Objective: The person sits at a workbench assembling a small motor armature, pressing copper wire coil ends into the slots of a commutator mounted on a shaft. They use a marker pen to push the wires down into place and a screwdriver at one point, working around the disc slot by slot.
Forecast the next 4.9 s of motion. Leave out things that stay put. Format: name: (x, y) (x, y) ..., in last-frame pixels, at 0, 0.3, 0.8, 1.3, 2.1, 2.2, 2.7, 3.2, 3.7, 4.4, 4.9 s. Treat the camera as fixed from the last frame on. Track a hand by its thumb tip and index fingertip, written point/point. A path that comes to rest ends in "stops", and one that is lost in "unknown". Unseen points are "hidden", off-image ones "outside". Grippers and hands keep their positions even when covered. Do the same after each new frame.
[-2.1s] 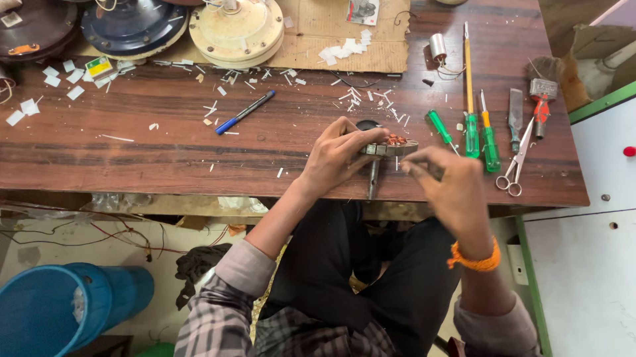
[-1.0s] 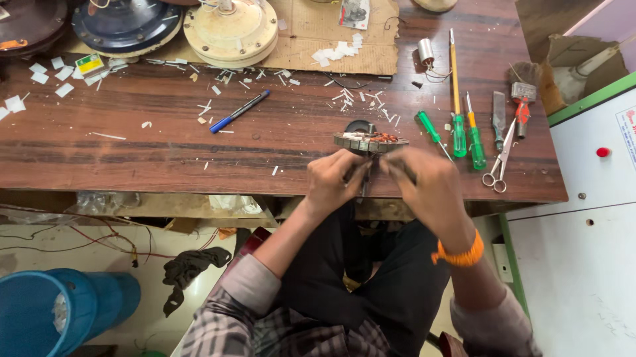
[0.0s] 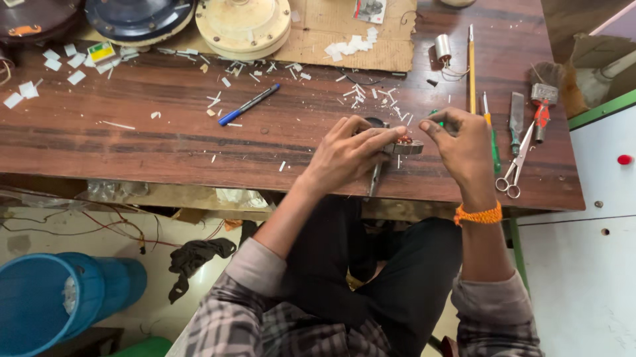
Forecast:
left hand: (387, 158)/(395, 121) (379, 157)/(383, 110) (369, 163)/(395, 147) (376, 163)/(375, 158) (384, 151)/(383, 156) (382, 154)/(380, 157) (382, 158)/(391, 117) (377, 159)/(393, 129) (365, 159)/(376, 153) (382, 158)/(374, 159) (388, 159)/(381, 157)
right hand: (423, 122)/(428, 121) (412, 155)/(415, 154) (390, 172)/(388, 166) (405, 184)/(407, 176) (409, 118)/(414, 116) (411, 123)/(417, 121) (414, 148)/(419, 145) (390, 171)/(387, 166) (396, 185)/(395, 174) (397, 127)/(400, 121) (413, 126)/(419, 126)

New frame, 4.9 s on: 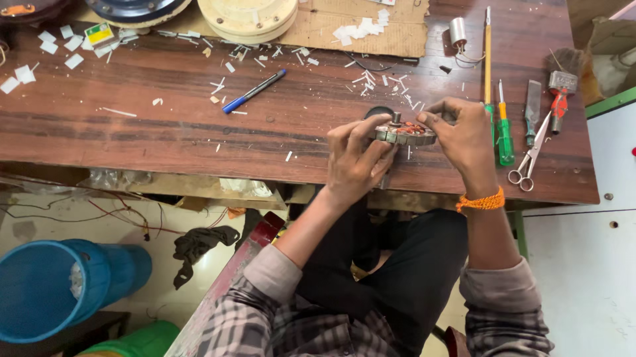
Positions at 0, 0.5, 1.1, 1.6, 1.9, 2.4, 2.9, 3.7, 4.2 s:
motor armature with copper coils on a shaft: (400, 134) (397, 140) (389, 140) (388, 135) (385, 133) (389, 131) (390, 130) (386, 130) (389, 134)
left hand: (395, 148)/(388, 146) (383, 146)/(413, 113) (376, 145)/(391, 103) (374, 140)/(397, 119) (362, 154)/(391, 142) (378, 161)/(380, 149) (389, 150)/(386, 154) (379, 140)/(377, 147) (386, 145)/(400, 107)
right hand: (421, 115)/(427, 114) (433, 114)/(439, 113) (407, 154)/(412, 150) (386, 161)/(385, 156) (372, 164)/(373, 156) (399, 173)/(405, 167) (402, 114)/(405, 113) (410, 111)/(414, 111) (418, 109)/(423, 109)

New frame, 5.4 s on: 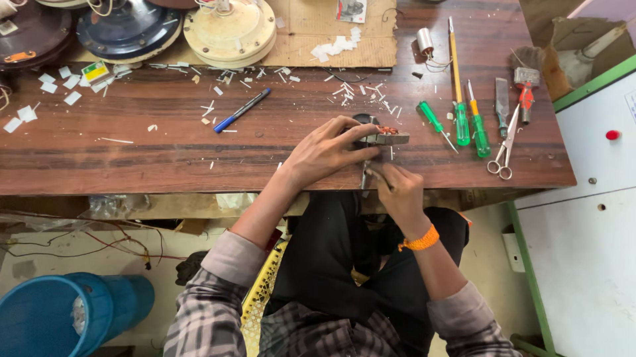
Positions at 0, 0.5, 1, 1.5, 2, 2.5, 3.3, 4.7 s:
left hand: (351, 157)/(378, 150) (369, 153)/(364, 147) (375, 151)/(365, 154) (381, 158)/(373, 160) (379, 151)/(371, 150) (375, 152)/(374, 106) (369, 156)/(390, 128) (375, 155)/(374, 159)
right hand: (379, 171)/(374, 164) (394, 187)/(394, 176) (382, 116)/(388, 111) (393, 118)/(393, 111) (405, 110)/(411, 106) (412, 137)/(414, 134) (391, 176)/(384, 168) (388, 125)/(390, 119)

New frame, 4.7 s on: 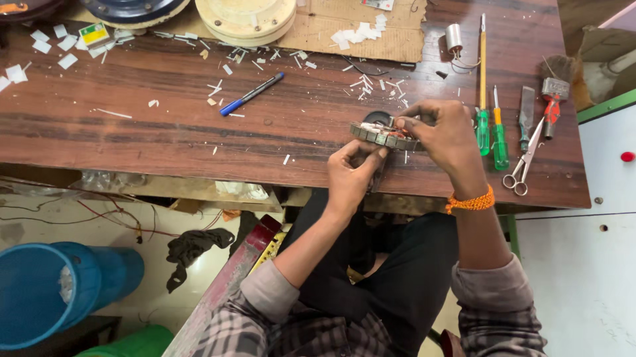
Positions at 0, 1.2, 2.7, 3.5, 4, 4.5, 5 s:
left hand: (383, 152)/(382, 155) (382, 154)/(388, 127) (386, 151)/(377, 157) (384, 151)/(404, 111) (380, 150)/(401, 116) (370, 161)/(384, 153) (385, 160)/(381, 154)
right hand: (400, 122)/(403, 116) (393, 166)/(398, 159) (401, 114)/(406, 112) (433, 128)/(435, 125) (393, 161)/(394, 154) (392, 185)/(393, 177) (398, 136)/(403, 131)

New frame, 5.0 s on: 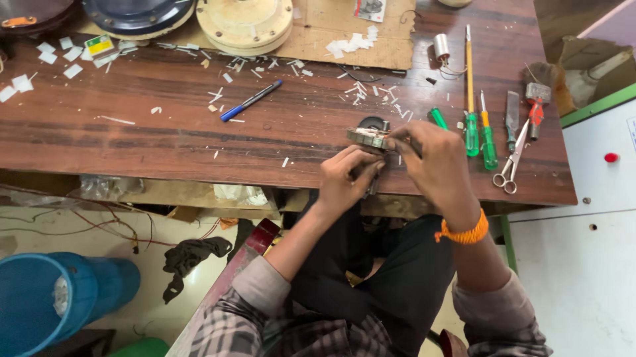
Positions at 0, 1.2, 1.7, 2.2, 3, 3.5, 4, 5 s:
motor armature with copper coils on a shaft: (376, 140) (387, 149) (385, 152) (386, 146) (387, 141) (383, 138) (391, 145) (382, 140)
left hand: (380, 164)/(376, 158) (383, 157)/(392, 126) (369, 176)/(386, 170) (376, 167)/(383, 159) (376, 161)/(373, 157) (382, 157)/(374, 160) (382, 152)/(401, 124) (369, 144)/(382, 106)
right hand: (392, 141)/(397, 136) (399, 166)/(406, 160) (379, 191)/(381, 185) (397, 185)/(396, 179) (404, 191)/(404, 182) (399, 118)/(402, 115) (410, 119)/(412, 118) (384, 164)/(386, 158)

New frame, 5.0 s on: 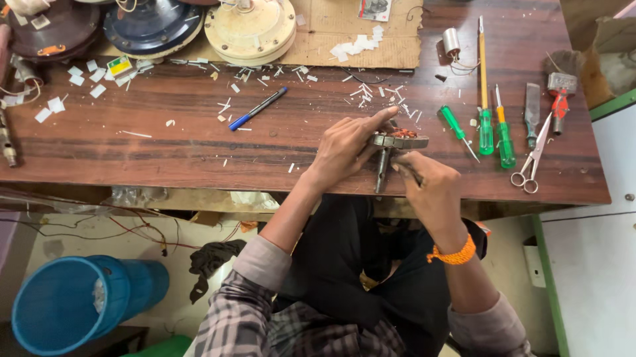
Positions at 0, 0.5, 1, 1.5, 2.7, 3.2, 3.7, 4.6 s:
motor armature with copper coils on a shaft: (394, 141) (389, 130) (394, 131) (397, 129) (398, 134) (393, 132) (394, 130) (390, 125)
left hand: (381, 145)/(391, 107) (373, 136)/(399, 107) (380, 160)/(398, 154) (387, 163)/(384, 156) (392, 145)/(398, 113) (389, 143)/(391, 87) (375, 150)/(402, 137) (392, 139)/(387, 146)
right hand: (397, 165)/(399, 158) (390, 156)/(392, 149) (404, 187)/(402, 175) (418, 176)/(418, 166) (431, 115)/(434, 113) (411, 146)/(415, 142) (393, 165)/(393, 158) (401, 108)/(407, 104)

